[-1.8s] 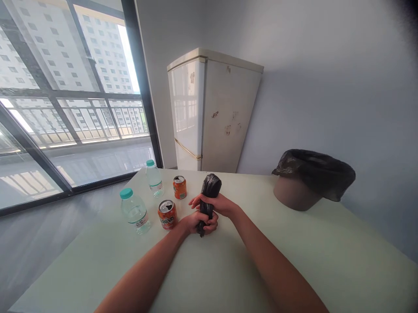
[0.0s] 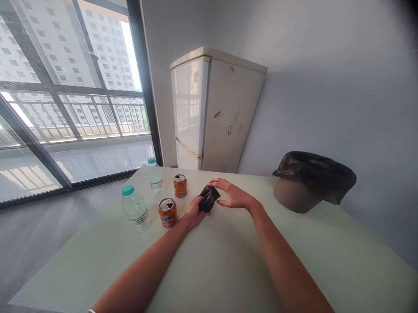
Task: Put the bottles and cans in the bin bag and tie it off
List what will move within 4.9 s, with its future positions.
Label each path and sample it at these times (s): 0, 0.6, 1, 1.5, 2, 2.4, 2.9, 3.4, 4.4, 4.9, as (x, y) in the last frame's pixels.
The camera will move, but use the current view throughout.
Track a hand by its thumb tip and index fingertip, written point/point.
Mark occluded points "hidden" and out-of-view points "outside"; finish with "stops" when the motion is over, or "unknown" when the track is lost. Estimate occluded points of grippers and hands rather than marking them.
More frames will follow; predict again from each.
folded black plastic bag: (208, 198) (211, 198) (216, 193) (214, 194) (213, 196) (211, 197) (212, 197) (212, 199) (213, 200) (215, 195)
left hand: (205, 197)/(207, 198) (205, 193)/(212, 195) (207, 194)/(208, 189) (208, 196)/(209, 191) (208, 197)/(209, 189) (209, 199)/(210, 194) (204, 192)/(209, 194) (211, 200)/(210, 195) (212, 201)/(211, 197) (209, 197)/(209, 188)
right hand: (219, 201)/(207, 187) (214, 189)/(214, 184) (216, 189)/(216, 184) (219, 191)/(218, 188) (217, 193)/(216, 189) (217, 194)/(216, 190) (219, 192)/(218, 190) (215, 196)/(214, 192) (215, 198)/(215, 195) (218, 192)/(218, 189)

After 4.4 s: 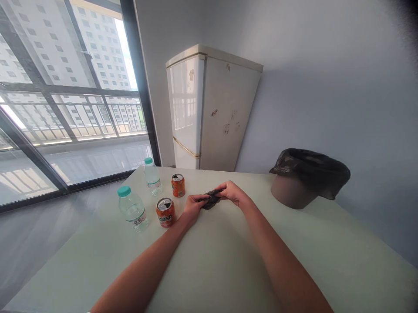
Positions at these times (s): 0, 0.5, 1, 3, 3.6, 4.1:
folded black plastic bag: (210, 199) (213, 193) (214, 191) (358, 272) stops
brown waste bin: (297, 188) (297, 188) (297, 188) (297, 188) (290, 186) (251, 187)
black bin liner: (312, 170) (312, 170) (312, 170) (312, 170) (300, 162) (255, 164)
left hand: (210, 200)/(209, 196) (207, 195)/(207, 187) (210, 199)/(208, 191) (214, 210)/(201, 215) (215, 214)/(202, 217) (215, 265)/(202, 254)
right hand: (213, 197)/(212, 193) (216, 191)/(216, 188) (216, 187)/(215, 180) (364, 231)/(372, 209) (291, 169)/(307, 174) (250, 168)/(266, 178)

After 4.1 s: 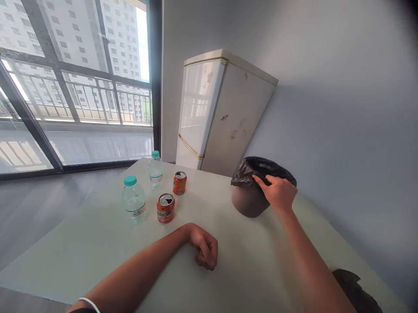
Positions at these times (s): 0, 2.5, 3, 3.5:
brown waste bin: (253, 195) (211, 210) stops
black bin liner: (261, 173) (212, 192) stops
clear bottle with teal cap: (135, 199) (225, 162) (266, 170) (230, 183)
right hand: (255, 176)/(269, 189) (230, 172)/(289, 144) (307, 156)/(318, 143) (236, 172)/(238, 171)

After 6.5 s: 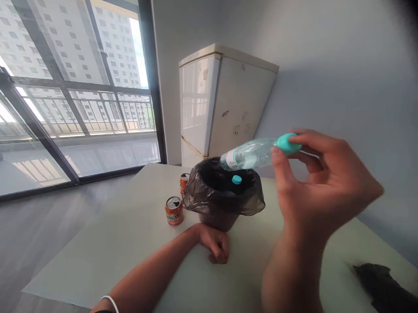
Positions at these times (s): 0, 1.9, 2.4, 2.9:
orange soda can: (174, 210) (170, 214) (168, 212) (204, 161)

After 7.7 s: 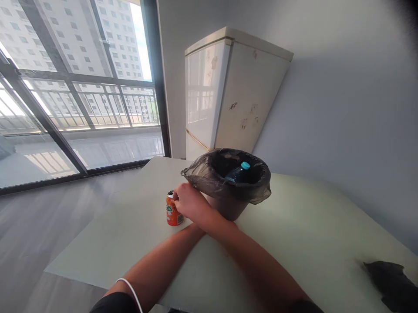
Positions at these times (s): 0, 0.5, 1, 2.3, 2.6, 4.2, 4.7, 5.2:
black bin liner: (229, 177) (229, 177) (229, 177) (241, 177) (245, 168) (244, 161) (258, 160) (257, 162)
orange soda can: (174, 209) (168, 209) (231, 154) (234, 168) (234, 168) hidden hidden hidden
right hand: (179, 204)/(176, 205) (176, 205)/(172, 209) (259, 163)/(256, 164) (272, 186)/(266, 182) (287, 159)/(286, 162) (296, 136)/(278, 145) (348, 119)/(313, 134) (294, 134)/(283, 131)

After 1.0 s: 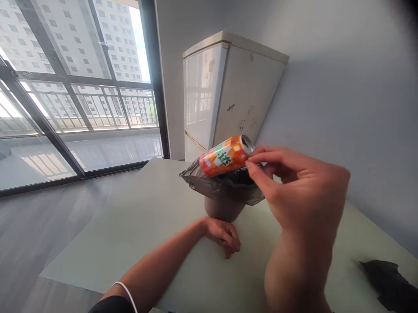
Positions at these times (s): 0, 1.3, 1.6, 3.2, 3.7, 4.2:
black bin liner: (222, 183) (237, 178) (241, 169) (241, 162) (254, 161) (253, 163)
orange soda can: (226, 156) (231, 170) (231, 170) hidden hidden hidden
left hand: (244, 246)/(233, 247) (183, 169)/(188, 198) (194, 141)/(187, 152) (188, 131)/(193, 136) (174, 122)/(193, 140) (211, 139)/(209, 139)
right hand: (254, 165)/(250, 165) (269, 187)/(263, 183) (283, 159)/(283, 163) (291, 137)/(274, 146) (339, 121)/(307, 136) (288, 136)/(278, 133)

